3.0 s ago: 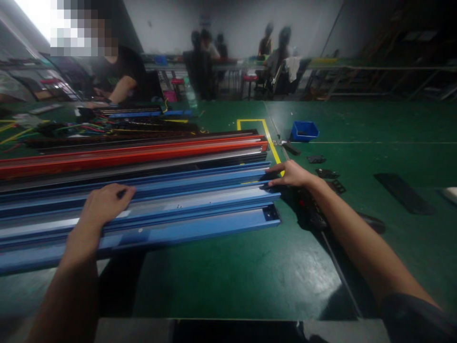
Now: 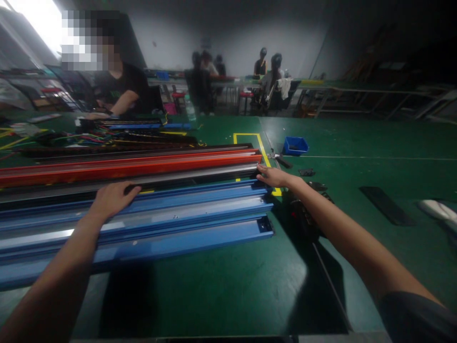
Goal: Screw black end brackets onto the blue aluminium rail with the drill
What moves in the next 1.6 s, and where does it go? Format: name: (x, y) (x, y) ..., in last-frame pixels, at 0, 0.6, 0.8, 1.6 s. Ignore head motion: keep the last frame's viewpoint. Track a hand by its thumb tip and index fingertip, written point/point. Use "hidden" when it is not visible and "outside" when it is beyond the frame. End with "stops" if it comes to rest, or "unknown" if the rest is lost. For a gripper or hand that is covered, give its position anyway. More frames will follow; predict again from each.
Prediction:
left hand: (140, 187)/(135, 185) (136, 187)/(130, 189) stops

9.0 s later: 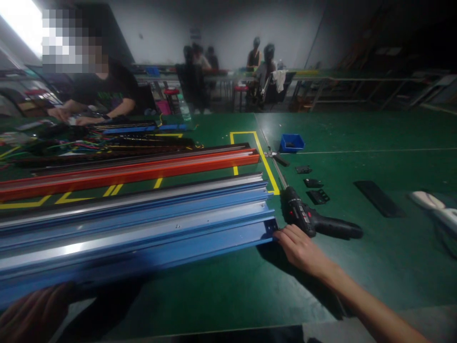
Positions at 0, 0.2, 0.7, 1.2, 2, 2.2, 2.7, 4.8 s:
blue aluminium rail with black end bracket: (136, 261) (135, 253) (133, 227) (134, 200) (138, 180) (141, 177) (148, 174) (168, 176)
right hand: (284, 237)/(273, 238) (286, 228)/(275, 228) (278, 210)/(268, 209) (274, 187)/(267, 186) (261, 172)/(258, 170) (259, 171)/(257, 169) (258, 171)/(258, 169) (255, 174)/(254, 163)

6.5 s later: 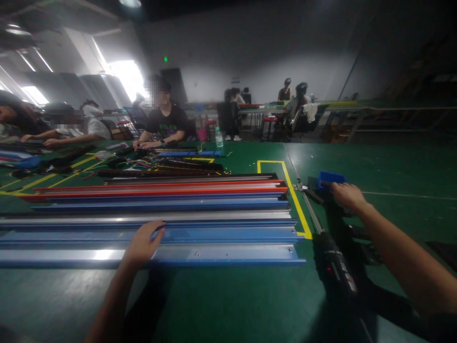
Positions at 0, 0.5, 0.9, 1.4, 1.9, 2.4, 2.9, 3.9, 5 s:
small blue parts bin: (331, 183) (336, 194) (335, 199) stops
black end bracket: hidden hidden hidden hidden (336, 192) (293, 187) stops
right hand: (329, 195)/(332, 189) (342, 208)/(341, 209) (337, 206)/(337, 204) (330, 207)/(329, 202) (340, 196)/(337, 193) (299, 191)/(298, 188) unknown

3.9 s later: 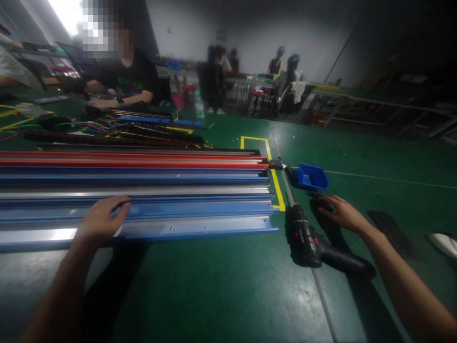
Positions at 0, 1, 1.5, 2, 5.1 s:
black end bracket: (316, 194) (317, 195) (320, 197) (334, 179) hidden
black end bracket: (323, 204) (321, 200) (322, 201) (336, 183) hidden
black end bracket: (331, 220) (331, 220) (331, 220) (331, 220) (338, 200)
right hand: (320, 208)/(318, 201) (321, 207)/(319, 202) (321, 206)/(323, 209) (333, 189)/(333, 190) (335, 197)/(335, 196)

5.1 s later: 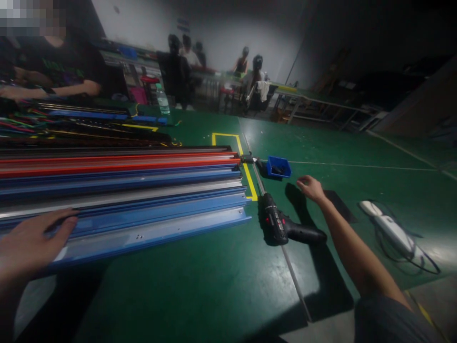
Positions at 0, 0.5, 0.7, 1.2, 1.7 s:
black end bracket: (298, 184) (294, 186) (291, 174) hidden hidden
right hand: (296, 182)/(296, 181) (293, 185)/(292, 187) (290, 176)/(289, 176) (279, 168)/(278, 170) (279, 178)/(279, 175)

